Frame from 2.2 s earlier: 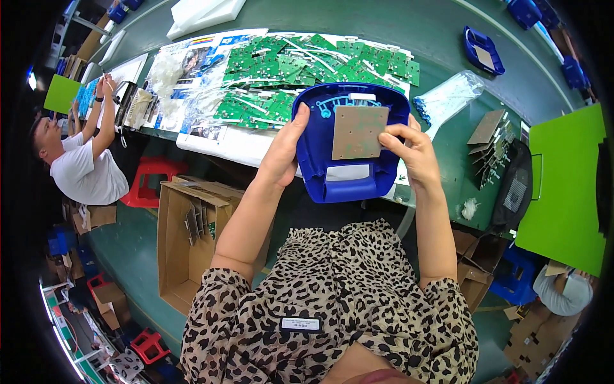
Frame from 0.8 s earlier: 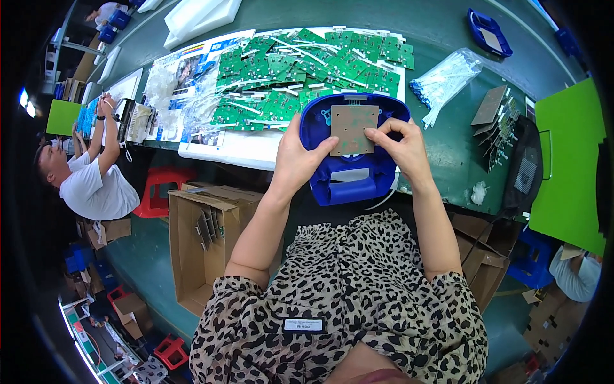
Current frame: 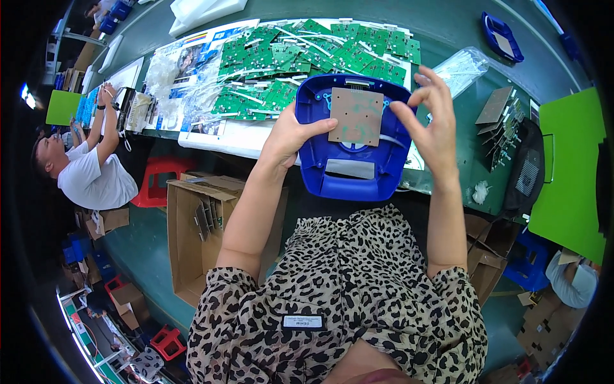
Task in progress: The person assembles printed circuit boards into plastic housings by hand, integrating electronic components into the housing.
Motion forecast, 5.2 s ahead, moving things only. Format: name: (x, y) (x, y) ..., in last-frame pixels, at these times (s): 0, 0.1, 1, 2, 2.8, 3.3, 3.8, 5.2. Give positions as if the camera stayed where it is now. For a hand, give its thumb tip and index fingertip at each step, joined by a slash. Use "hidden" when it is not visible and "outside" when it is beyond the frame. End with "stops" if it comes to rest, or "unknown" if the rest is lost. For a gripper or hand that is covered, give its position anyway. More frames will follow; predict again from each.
blue plastic housing: (353, 139) (359, 141) outside (473, 10) stops
brown-backed circuit board with cable: (356, 116) (363, 121) (424, 2) (473, 13) stops
green circuit board: hidden hidden (407, 155) (410, 152) (375, 144) (360, 148) (357, 143) (385, 104)
white ribbon cable: hidden hidden hidden hidden (431, 119) (427, 121) (443, 137) (407, 168)
left hand: (337, 125)/(328, 103) (342, 129)/(336, 108) (333, 146)/(330, 146) (403, 150)/(415, 126) (373, 127)/(377, 118) (350, 133)/(357, 125) (348, 135)/(353, 123) (359, 131)/(360, 108)
right hand: (391, 107)/(410, 101) (391, 98)/(391, 90) (428, 10)/(424, 15) (446, 130)/(446, 124) (434, 129)/(432, 122) (431, 121)/(431, 116) (427, 108)/(428, 106) (407, 118)/(401, 122)

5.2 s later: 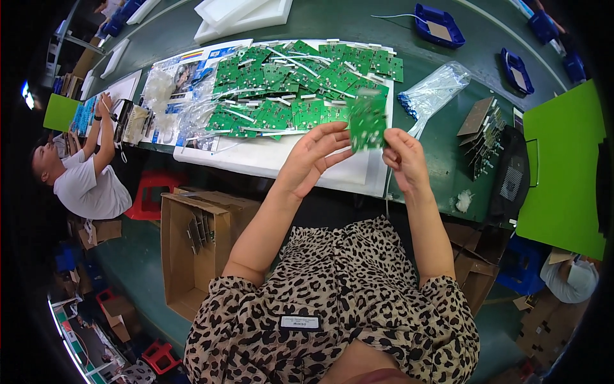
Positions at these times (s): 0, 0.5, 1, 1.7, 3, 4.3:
green circuit board: (367, 121) (343, 127) (355, 165) (347, 173) (343, 195) (330, 191)
white ribbon cable: (389, 180) (367, 177) (380, 164) (399, 187) (412, 201) (379, 168)
left hand: (342, 147)/(343, 126) (321, 123)/(329, 118) (346, 150)/(349, 150) (340, 152)/(345, 153) (346, 175)/(346, 178) (319, 160)/(325, 164)
right hand: (388, 134)/(382, 137) (370, 151)/(368, 151) (359, 147)/(362, 140) (382, 147)/(381, 143) (367, 170)/(369, 169) (366, 159)/(359, 157)

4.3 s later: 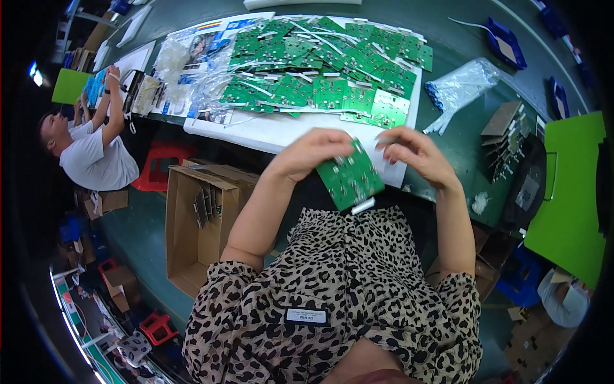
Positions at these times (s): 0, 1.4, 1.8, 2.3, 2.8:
stack of circuit boards: (505, 139) (505, 139) (505, 139) (506, 128) (501, 125)
left hand: (341, 143)/(346, 147) (327, 115)/(320, 108) (323, 121)/(320, 111) (351, 137)/(352, 126) (354, 142)/(356, 132)
right hand: (390, 148)/(383, 144) (385, 165)/(379, 164) (514, 167)/(517, 162) (503, 124)/(523, 127) (511, 119)/(516, 124)

